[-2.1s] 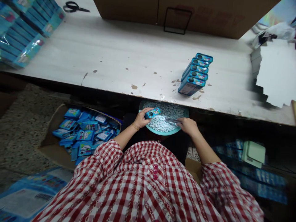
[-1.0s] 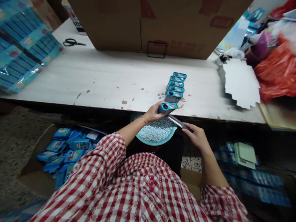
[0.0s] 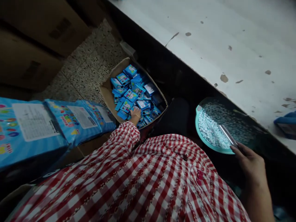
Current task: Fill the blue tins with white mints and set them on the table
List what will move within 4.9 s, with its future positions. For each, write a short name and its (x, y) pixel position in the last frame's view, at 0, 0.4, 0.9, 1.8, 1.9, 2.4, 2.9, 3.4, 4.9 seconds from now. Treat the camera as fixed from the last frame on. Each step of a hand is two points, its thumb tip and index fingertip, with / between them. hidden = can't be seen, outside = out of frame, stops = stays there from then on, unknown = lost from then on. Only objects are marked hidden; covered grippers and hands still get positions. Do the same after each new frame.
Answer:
metal scoop: (228, 136) (222, 136) (237, 147) (224, 128) (233, 131) (247, 137) (249, 147) (221, 133) (241, 133)
blue mint tin: hidden (150, 104) (176, 129) (209, 116) (214, 116) (225, 124) (216, 117) (222, 122) (219, 118)
left hand: (143, 115)/(143, 113) (150, 105)/(148, 99) (179, 123)/(179, 123) (206, 120)/(207, 109) (213, 122)/(214, 111) (221, 129)/(228, 120) (217, 119)/(216, 108) (223, 121)/(221, 113) (222, 120)/(219, 111)
right hand: (230, 146)/(234, 142) (224, 145)/(225, 141) (240, 155)/(240, 150) (227, 137)/(226, 130) (236, 140)/(235, 133) (254, 144)/(250, 138) (255, 156)/(254, 150) (219, 133)/(220, 128) (240, 142)/(237, 137)

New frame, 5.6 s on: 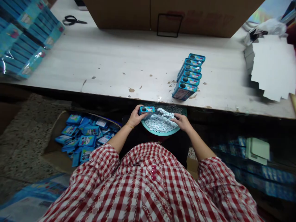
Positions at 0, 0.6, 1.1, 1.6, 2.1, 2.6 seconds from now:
metal scoop: (167, 115) (163, 112) (175, 122) (164, 116) (164, 113) (171, 112)
blue mint tin: (147, 112) (155, 113) (149, 113) (147, 111) (153, 113) (153, 114)
left hand: (147, 114)/(144, 107) (156, 117)/(156, 110) (149, 113)/(146, 107) (147, 113)/(144, 107) (155, 117)/(153, 109) (153, 118)/(152, 111)
right hand: (171, 120)/(170, 116) (167, 114)/(168, 111) (180, 123)/(179, 120) (169, 120)/(167, 116) (169, 116)/(168, 112) (178, 114)/(176, 110)

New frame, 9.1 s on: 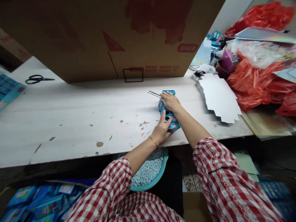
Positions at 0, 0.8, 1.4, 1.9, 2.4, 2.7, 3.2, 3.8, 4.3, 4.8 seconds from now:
metal scoop: (155, 94) (164, 125) (172, 151) (156, 164) (140, 178) (138, 178) (150, 173) (163, 163) (146, 157) (145, 157)
blue mint tin: (172, 122) (188, 90) hidden hidden hidden hidden hidden (183, 98) stops
blue mint tin: (173, 127) (189, 96) (186, 99) stops
blue mint tin: hidden hidden hidden hidden hidden hidden (54, 213) outside outside (118, 165)
blue mint tin: (171, 117) (187, 85) hidden hidden hidden hidden hidden (182, 95) stops
blue mint tin: (167, 105) (185, 81) hidden hidden hidden hidden hidden (181, 92) stops
blue mint tin: hidden (182, 78) hidden hidden hidden hidden hidden (179, 89) stops
blue mint tin: hidden (181, 74) hidden hidden hidden hidden hidden (178, 86) stops
blue mint tin: (169, 93) (181, 71) hidden hidden hidden hidden hidden (177, 83) stops
left hand: (171, 131)/(174, 118) (192, 102)/(186, 83) (63, 175)/(40, 173) unknown

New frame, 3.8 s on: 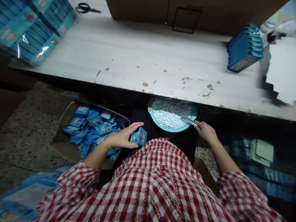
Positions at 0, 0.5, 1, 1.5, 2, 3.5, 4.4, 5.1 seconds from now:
metal scoop: (191, 121) (174, 114) (181, 109) (181, 107) (185, 117) (188, 110) (179, 108) (182, 105)
blue mint tin: (138, 136) (138, 135) (160, 106) (170, 107) (163, 107) (166, 106) (161, 104) (167, 107)
left hand: (138, 145)/(144, 126) (136, 137)/(139, 127) (160, 110)/(158, 102) (170, 111)/(171, 105) (164, 109)/(162, 103) (166, 109)/(164, 103) (162, 108)/(159, 101) (167, 111)/(166, 104)
right hand: (195, 126)/(194, 121) (173, 116)/(172, 114) (186, 114)/(183, 109) (186, 110)/(184, 108) (190, 120)/(188, 117) (195, 114)/(193, 111) (186, 113)/(183, 109) (191, 109)/(188, 106)

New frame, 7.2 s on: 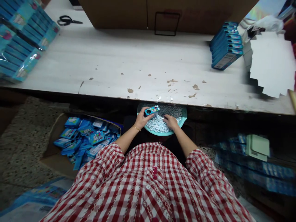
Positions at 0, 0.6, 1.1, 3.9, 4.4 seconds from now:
metal scoop: (164, 113) (163, 114) (168, 109) hidden (180, 121)
blue mint tin: (152, 111) (155, 112) (152, 112) hidden (225, 66)
blue mint tin: hidden hidden hidden (107, 138) (133, 143)
left hand: (153, 115)/(149, 109) (154, 116)/(153, 109) (153, 117)/(150, 110) (104, 138)/(101, 135) (127, 154)/(135, 141)

